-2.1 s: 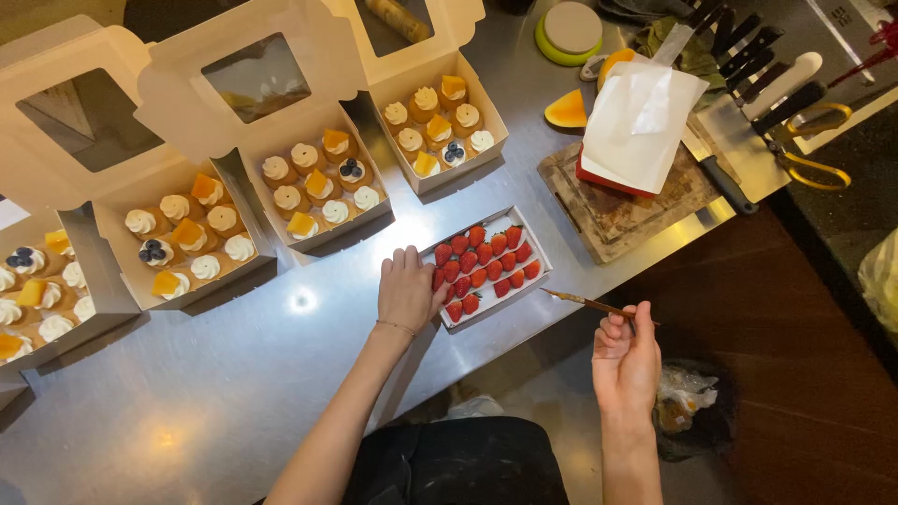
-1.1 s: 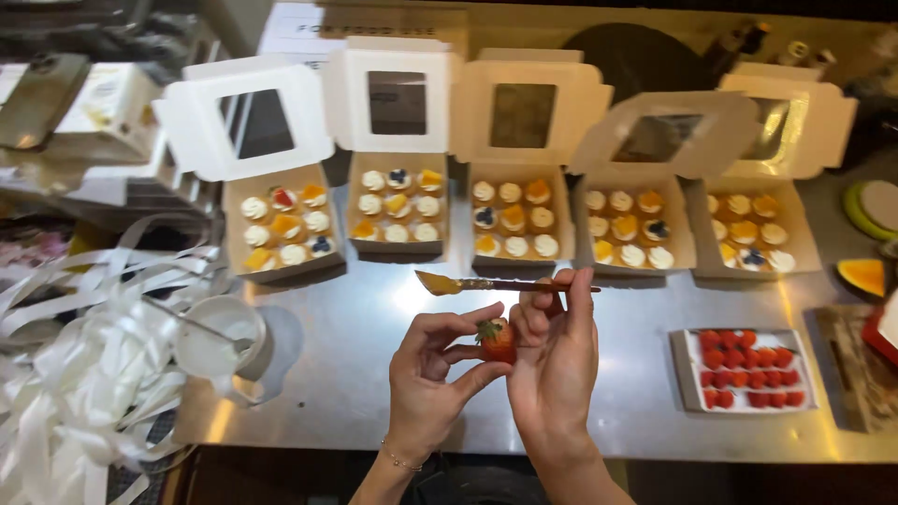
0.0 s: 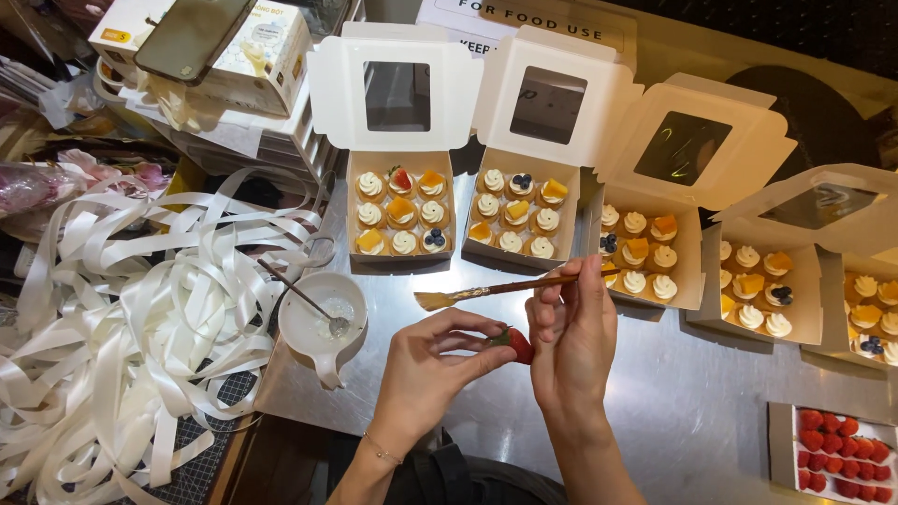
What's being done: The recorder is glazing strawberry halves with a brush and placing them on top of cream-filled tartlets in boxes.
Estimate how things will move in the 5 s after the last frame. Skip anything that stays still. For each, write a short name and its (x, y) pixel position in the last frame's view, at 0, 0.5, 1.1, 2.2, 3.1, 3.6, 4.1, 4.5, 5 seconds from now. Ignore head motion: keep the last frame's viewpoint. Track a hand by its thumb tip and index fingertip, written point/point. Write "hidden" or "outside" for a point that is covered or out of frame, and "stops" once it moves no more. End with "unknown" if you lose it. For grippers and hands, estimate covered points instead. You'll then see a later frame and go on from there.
wooden-handled glazing brush: (516, 286) (562, 276) (577, 341) (536, 327) (537, 316) (519, 308) (512, 287) (512, 280) (508, 300)
strawberry half: (515, 345) (496, 318) (473, 292) (435, 268) (421, 279) (418, 279) (410, 274) (409, 272) (405, 267)
left hand: (511, 362)/(501, 334) (480, 316)/(481, 304) (457, 292)/(456, 281) (418, 264)/(420, 261) (410, 276)/(410, 269) (404, 279)/(404, 272) (396, 273)/(395, 265) (396, 270)/(395, 262) (391, 265)/(390, 260)
right hand: (600, 263)/(569, 271) (646, 275)/(612, 279) (621, 352)/(610, 341) (562, 342)/(548, 333) (564, 323)/(550, 316) (546, 312)/(531, 306) (547, 286)/(529, 283) (548, 276)/(528, 275) (533, 308)/(517, 301)

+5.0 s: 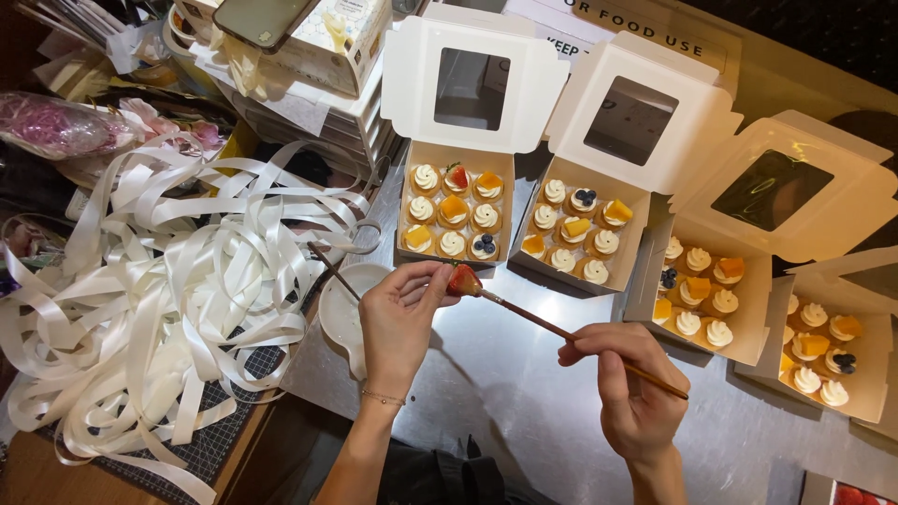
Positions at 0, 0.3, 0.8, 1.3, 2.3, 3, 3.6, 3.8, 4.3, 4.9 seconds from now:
wooden-handled glazing brush: (575, 339) (567, 341) (570, 325) (576, 313) (641, 288) (648, 295) (396, 320) (400, 319) (555, 345) outside
strawberry half: (463, 281) (460, 280) (455, 276) (452, 275) (423, 204) stops
left hand: (451, 277)/(449, 271) (450, 277)/(447, 269) (443, 273)/(441, 266) (442, 272)/(440, 264) (420, 192)/(414, 190) (419, 191)/(411, 192) (226, 352)/(256, 370) (236, 396)/(212, 376) (490, 389)/(479, 353) outside/(843, 491)
right hand: (602, 353)/(587, 344) (593, 355)/(575, 345) (598, 338)/(584, 329) (617, 314)/(594, 310) (677, 294)/(658, 287) (677, 309)/(666, 297) (398, 322)/(396, 319) (399, 320)/(399, 319) (606, 335)/(582, 338) outside

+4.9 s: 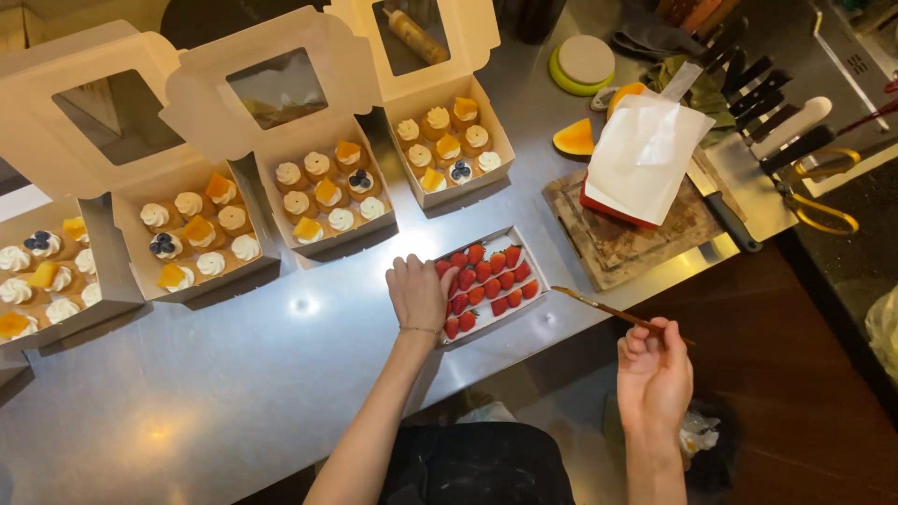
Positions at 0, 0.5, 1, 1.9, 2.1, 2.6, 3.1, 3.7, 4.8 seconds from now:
wooden-handled glazing brush: (622, 314) (598, 285) (593, 287) outside outside outside outside (501, 282) (687, 205)
strawberry half: hidden hidden (434, 266) (135, 405) (90, 442) (35, 448) (49, 451) (482, 315) (597, 189)
left hand: (454, 266)/(432, 274) (453, 274)/(441, 275) (437, 278)/(410, 238) outside outside outside outside (437, 360)/(434, 310) (480, 274)/(466, 244)
right hand: (674, 325)/(658, 323) (645, 289)/(626, 286) (648, 297)/(628, 292) outside outside outside outside (462, 345)/(474, 316) (734, 241)/(716, 208)

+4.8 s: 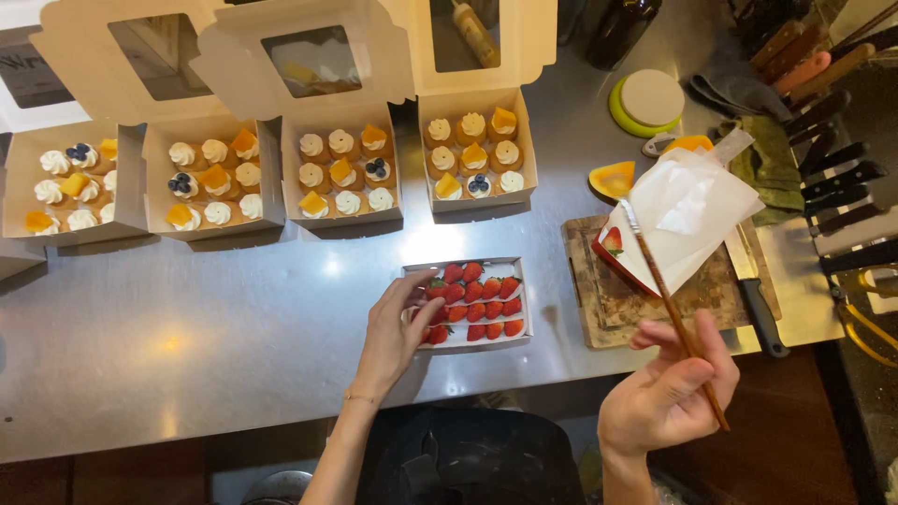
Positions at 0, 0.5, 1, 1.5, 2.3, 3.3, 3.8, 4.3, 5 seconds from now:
wooden-handled glazing brush: (671, 306) (214, 274) outside outside outside outside outside outside (62, 224)
strawberry half: (418, 296) (272, 351) (12, 369) outside outside outside outside outside outside
left hand: (442, 306)/(437, 271) (249, 388)/(225, 341) outside outside outside outside outside outside outside
right hand: (706, 367)/(704, 318) (284, 305)/(265, 285) outside outside outside outside outside outside (71, 217)/(75, 218)

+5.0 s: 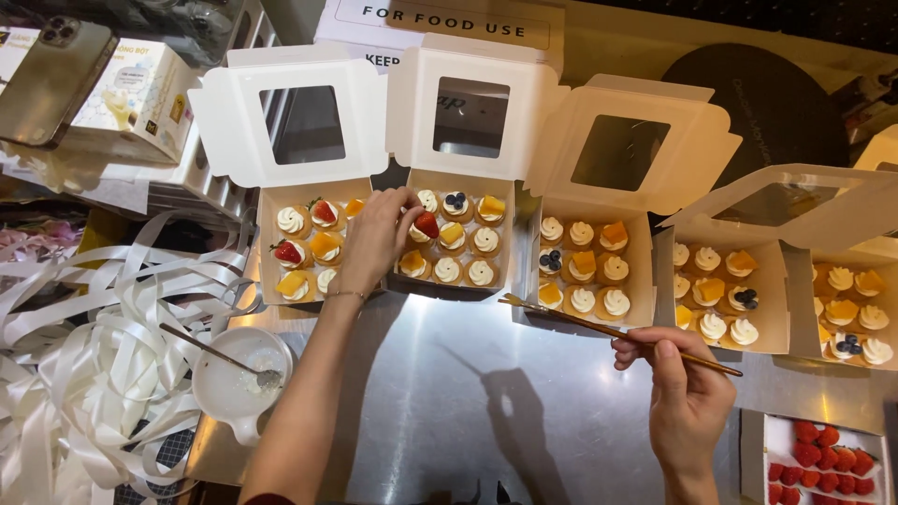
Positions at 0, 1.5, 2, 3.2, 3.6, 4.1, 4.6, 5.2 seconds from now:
wooden-handled glazing brush: (620, 335) outside outside outside (632, 469) (266, 411) (256, 402) (440, 467)
strawberry half: (425, 224) (436, 244) stops
strawberry half: hidden hidden (887, 492) outside outside outside outside (281, 468)
left hand: (420, 210)/(416, 210) (480, 301)/(475, 295) (485, 297)/(474, 281) outside outside outside outside (281, 458)/(283, 447)
right hand: (665, 343)/(640, 334) outside outside outside (710, 485)/(674, 475) (271, 407)/(272, 405) (255, 401)/(261, 396) (485, 470)/(458, 468)

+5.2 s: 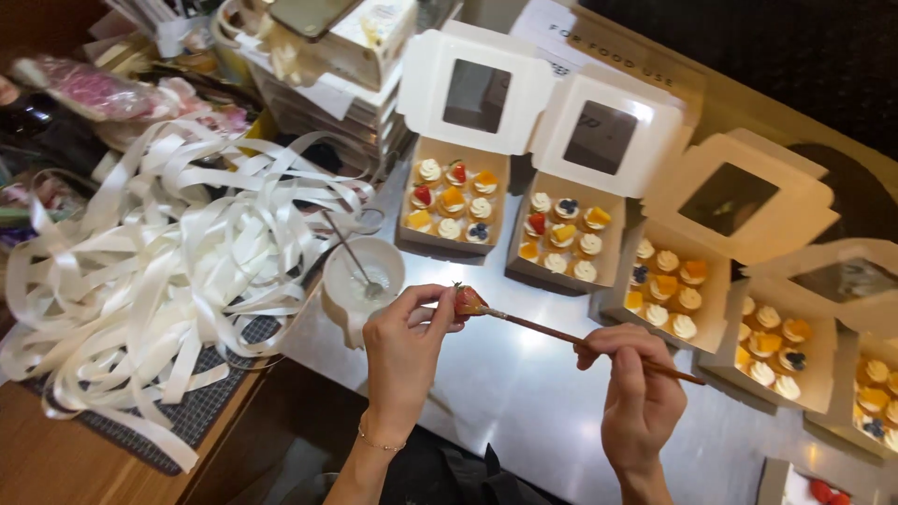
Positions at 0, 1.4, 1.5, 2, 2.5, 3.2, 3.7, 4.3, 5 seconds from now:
wooden-handled glazing brush: (582, 342) (801, 383) (802, 376) (754, 347) (722, 331) (758, 350) (781, 363) (565, 287) (395, 283)
strawberry half: (467, 300) (679, 306) (673, 303) (635, 298) (621, 295) (563, 259) stops
left hand: (458, 299)/(454, 296) (667, 301)/(659, 290) (659, 299)/(655, 286) (625, 293)/(622, 282) (612, 286)/(609, 278) (561, 246)/(555, 244) (558, 244)/(553, 242) (441, 316)/(454, 313) (259, 382)/(255, 372)
right hand: (623, 351)/(601, 344) (832, 399)/(811, 386) (847, 392)/(824, 377) (805, 362)/(777, 350) (771, 347)/(742, 337) (802, 363)/(778, 354) (828, 379)/(808, 370) (592, 294)/(572, 290) (395, 282)/(395, 281)

